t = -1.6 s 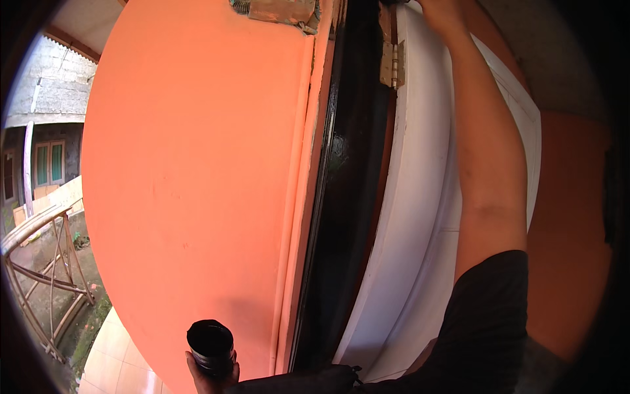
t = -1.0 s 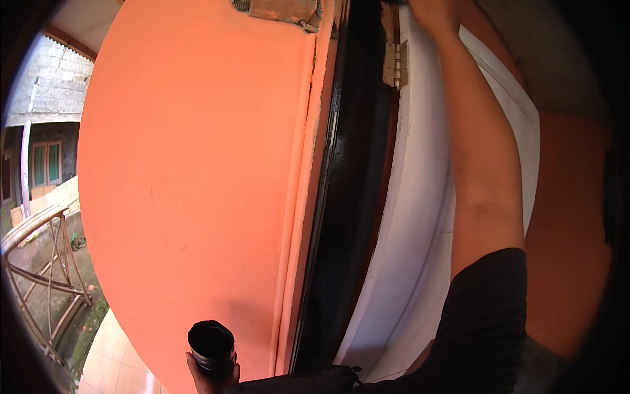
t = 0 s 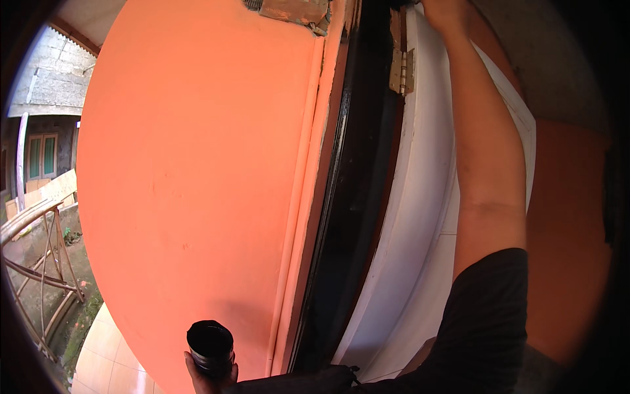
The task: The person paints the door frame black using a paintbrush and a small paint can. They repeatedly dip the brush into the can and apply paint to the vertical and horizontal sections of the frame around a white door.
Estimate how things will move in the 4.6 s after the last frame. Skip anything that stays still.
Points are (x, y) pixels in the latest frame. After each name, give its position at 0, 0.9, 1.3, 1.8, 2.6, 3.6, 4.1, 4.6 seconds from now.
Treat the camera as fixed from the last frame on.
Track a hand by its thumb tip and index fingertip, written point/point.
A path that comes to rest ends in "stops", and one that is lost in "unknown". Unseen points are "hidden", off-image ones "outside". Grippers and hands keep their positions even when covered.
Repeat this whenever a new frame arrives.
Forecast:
paintbrush with red-tipped handle: (409, 3) (423, 8) (420, 16) (419, 26) (423, 27) (417, 20) (421, 25) (417, 34)
right hand: outside outside/(436, 4) (420, 12)/(425, 18) (423, 19)/(426, 22) (427, 17)/(432, 22) (423, 18)/(427, 22) (425, 20)/(431, 26) (421, 31)/(426, 37)

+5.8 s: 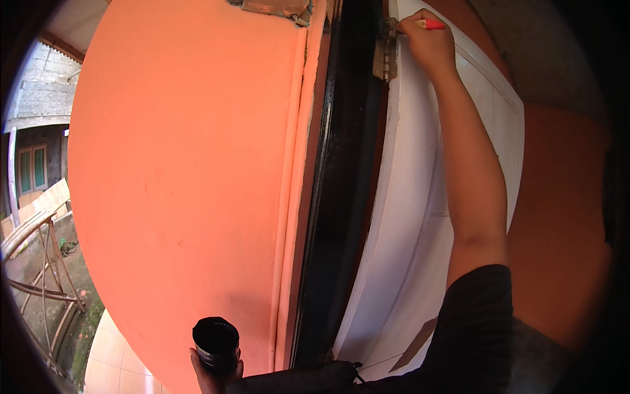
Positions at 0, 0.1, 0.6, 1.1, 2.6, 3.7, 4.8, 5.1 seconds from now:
paintbrush with red-tipped handle: (404, 27) (414, 23) (420, 19) (396, 16) (413, 19) (417, 19) (421, 7) (405, 14)
right hand: (406, 24)/(406, 26) (412, 18)/(414, 20) (425, 16)/(427, 18) outside/(421, 1) (418, 9)/(424, 25) (422, 8)/(425, 23) outside/(425, 7) (412, 7)/(416, 22)

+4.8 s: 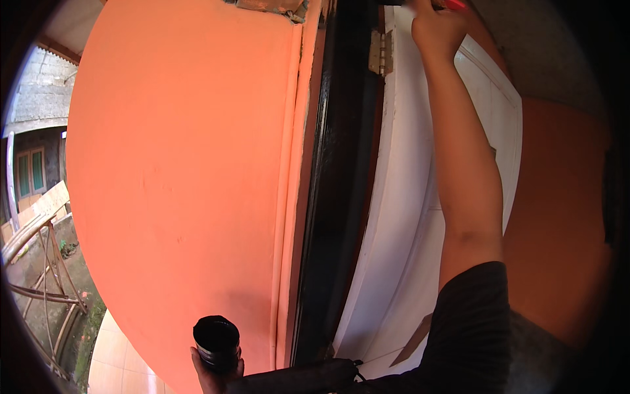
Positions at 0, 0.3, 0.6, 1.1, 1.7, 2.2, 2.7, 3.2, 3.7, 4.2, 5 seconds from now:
small black paint can: (217, 344) (217, 343) (220, 343) (216, 339) (220, 333) (243, 329) (241, 337) (239, 334) (246, 331) (244, 329) (248, 333)
paintbrush with red-tipped handle: (417, 2) (401, 9) (440, 10) (337, 176) (292, 266) (253, 278) (228, 306) (227, 306) (230, 302) (234, 283) (247, 307)
left hand: (187, 347)/(221, 340) (189, 346)/(224, 341) (191, 345)/(224, 339) (187, 341)/(217, 332) (187, 334)/(223, 324) (200, 332)/(235, 316) (197, 337)/(228, 318) (201, 331)/(228, 309) (187, 332)/(230, 306) (186, 328)/(234, 301) (204, 339)/(241, 326)
right hand: outside/(421, 2) (408, 2)/(412, 17) outside/(443, 14) (339, 183)/(343, 170) (299, 266)/(296, 254) (251, 275)/(248, 263) (230, 314)/(225, 305) (229, 316)/(226, 306) (234, 311)/(231, 303) (230, 296)/(229, 281) (246, 316)/(244, 303)

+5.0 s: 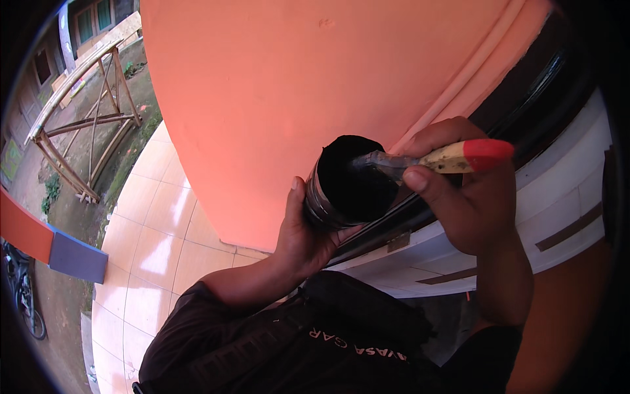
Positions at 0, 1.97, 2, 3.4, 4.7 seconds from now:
small black paint can: (351, 184) (316, 182) (317, 178) (304, 143) (303, 141)
paintbrush with red-tipped handle: (418, 162) (586, 122) hidden hidden hidden
left hand: (291, 173)/(342, 171) (287, 172)/(330, 177) (284, 170)/(329, 175) (264, 144)/(305, 138) (262, 140)/(304, 136)

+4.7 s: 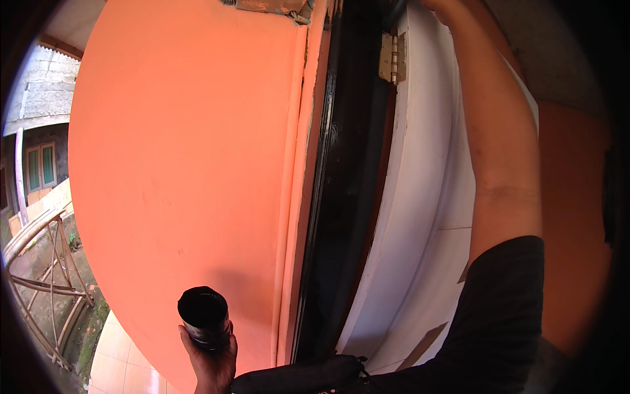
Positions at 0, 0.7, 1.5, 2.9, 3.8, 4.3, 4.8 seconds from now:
small black paint can: (205, 318) (201, 321) (204, 326) (252, 342) outside outside (259, 384)
left hand: (176, 323)/(206, 314) (176, 327)/(202, 319) (177, 331)/(202, 323) (226, 336)/(261, 339) (247, 387)/outside (231, 391)/outside (238, 367)/(270, 385)
right hand: outside outside outside (455, 376)/(460, 369) unknown

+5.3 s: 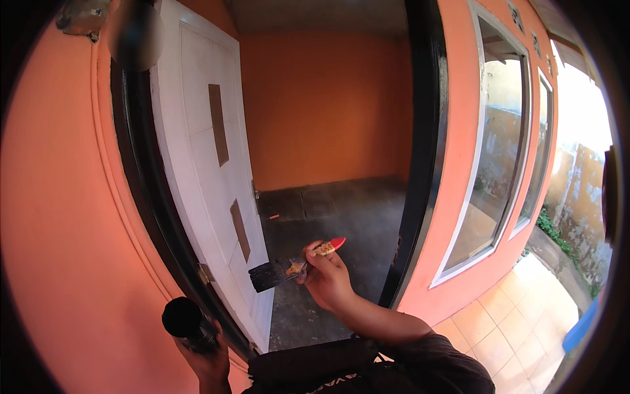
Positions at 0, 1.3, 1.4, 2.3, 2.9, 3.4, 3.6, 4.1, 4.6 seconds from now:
small black paint can: (190, 325) (226, 343) (224, 346) (215, 351) (211, 339) (214, 347) (218, 343) (226, 339) (212, 338)
paintbrush with red-tipped handle: (298, 266) (203, 327) (203, 333) (188, 334) (209, 285) (204, 339) (213, 341) (220, 323) (218, 291)
left hand: (172, 330)/(190, 316) (188, 355)/(209, 328) (187, 358)/(207, 330) (178, 364)/(197, 336) (187, 358)/(203, 337) (193, 361)/(211, 339) (200, 355)/(218, 336) (206, 354)/(223, 335) (197, 345)/(211, 331)
right hand: (311, 252)/(308, 251) (208, 334)/(202, 328) (206, 338)/(199, 332) (193, 341)/(183, 332) (207, 263)/(204, 268) (209, 345)/(202, 339) (219, 341)/(207, 339) (218, 334)/(217, 328) (215, 280)/(216, 283)

